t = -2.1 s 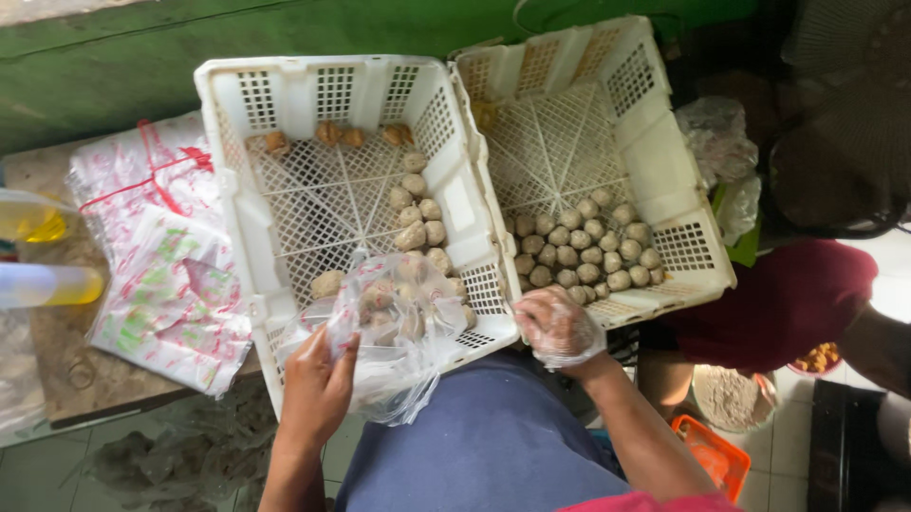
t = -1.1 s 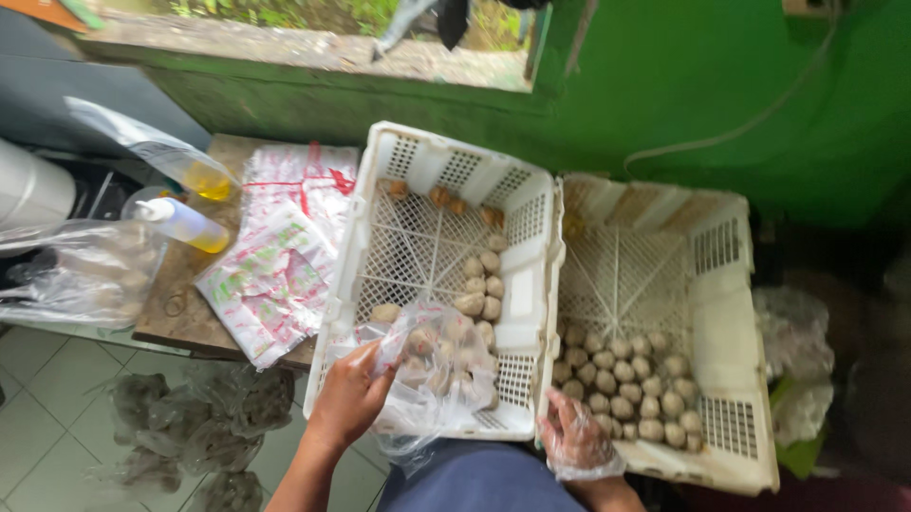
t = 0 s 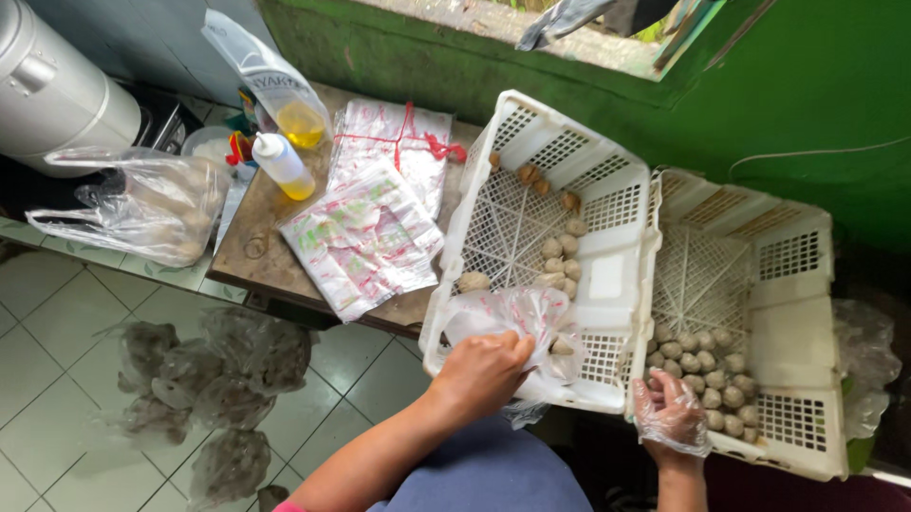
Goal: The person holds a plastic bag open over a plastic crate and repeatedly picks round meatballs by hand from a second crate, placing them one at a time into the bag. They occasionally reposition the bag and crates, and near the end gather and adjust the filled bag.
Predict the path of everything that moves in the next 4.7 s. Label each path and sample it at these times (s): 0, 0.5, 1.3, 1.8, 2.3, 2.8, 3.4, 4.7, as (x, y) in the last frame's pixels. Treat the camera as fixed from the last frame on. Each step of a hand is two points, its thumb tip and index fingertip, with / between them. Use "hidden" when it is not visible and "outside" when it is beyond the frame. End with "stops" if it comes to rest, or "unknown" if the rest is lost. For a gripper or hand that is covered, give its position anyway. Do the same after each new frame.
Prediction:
left hand: (527, 369)/(517, 354) (532, 373)/(521, 361) (503, 361)/(514, 342) (470, 347)/(476, 325) (459, 342)/(464, 327) (474, 343)/(476, 319) (467, 348)/(470, 329) (485, 344)/(483, 317)
right hand: (635, 384)/(653, 373) (650, 384)/(667, 375) (638, 386)/(646, 376) (647, 413)/(622, 370) (656, 396)/(643, 360) (642, 252)/(670, 227) (694, 371)/(717, 333) (633, 403)/(620, 381)

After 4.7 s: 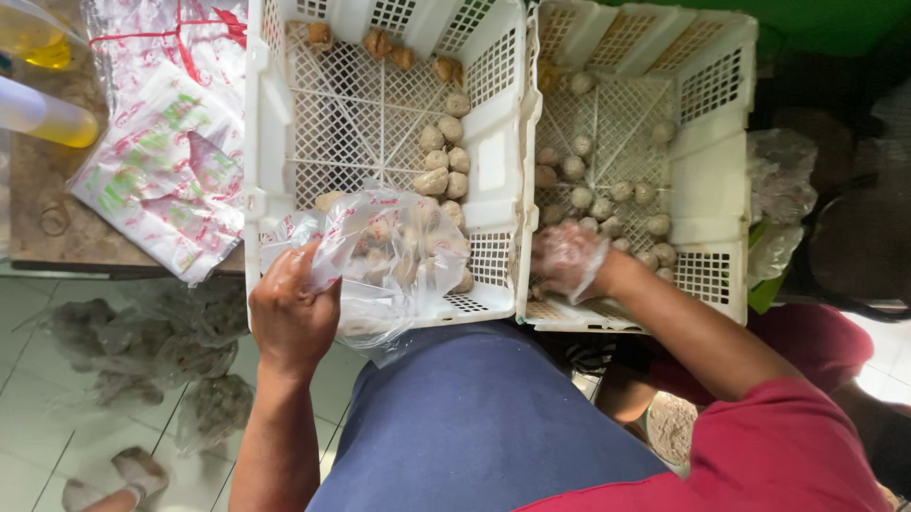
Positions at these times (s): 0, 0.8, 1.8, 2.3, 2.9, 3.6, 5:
clear plastic bag with red print: (387, 267) (385, 272) (380, 271) (346, 270) (167, 308) outside (413, 160)
left hand: (333, 272)/(319, 243) (337, 282)/(327, 261) (342, 287)/(320, 270) (264, 263)/(266, 246) outside/(37, 174) (62, 307)/(33, 308) (343, 199)/(326, 124)
right hand: (549, 280)/(536, 260) (632, 243)/(625, 223) (614, 258)/(611, 257) (618, 245)/(620, 225) (438, 238)/(434, 224) (307, 232)/(296, 213) (378, 204)/(381, 176)

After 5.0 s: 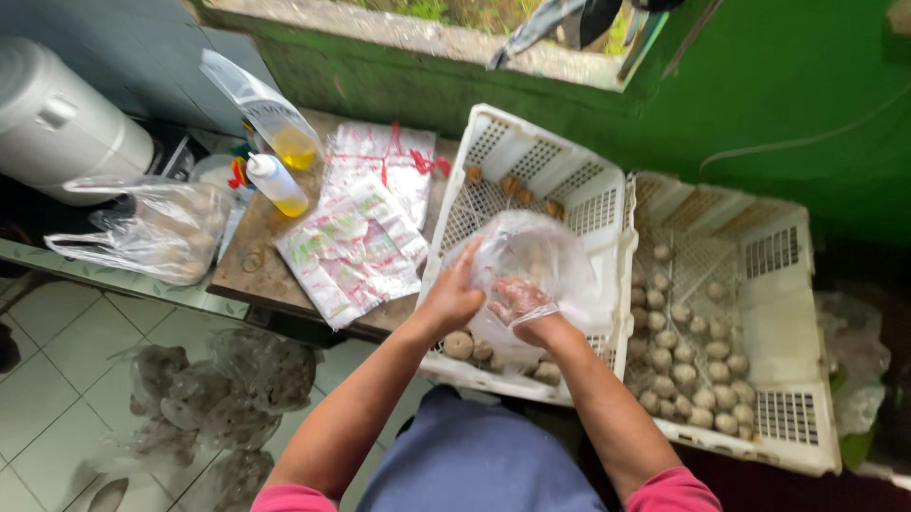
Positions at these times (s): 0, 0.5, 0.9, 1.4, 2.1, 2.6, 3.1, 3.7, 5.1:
clear plastic bag with red print: (530, 273) (511, 266) (504, 258) (492, 264) (494, 256) (494, 262) (490, 275) (493, 236) (496, 258)
large beige meatball: hidden hidden hidden hidden hidden (548, 337) (487, 252) hidden (487, 270)
left hand: (477, 290)/(477, 237) (477, 280)/(468, 244) (459, 279)/(452, 248) (450, 278)/(448, 247) (454, 280)/(458, 252) (460, 279)/(466, 256) (447, 267)/(456, 256) (471, 225)/(480, 211) (457, 291)/(447, 252)
right hand: (490, 303)/(493, 283) (544, 299)/(545, 291) (545, 290)/(547, 279) (538, 303)/(545, 310) (531, 326)/(518, 310) (535, 349)/(528, 338) (502, 248)/(499, 237) (452, 340)/(462, 335) (551, 299)/(540, 289)

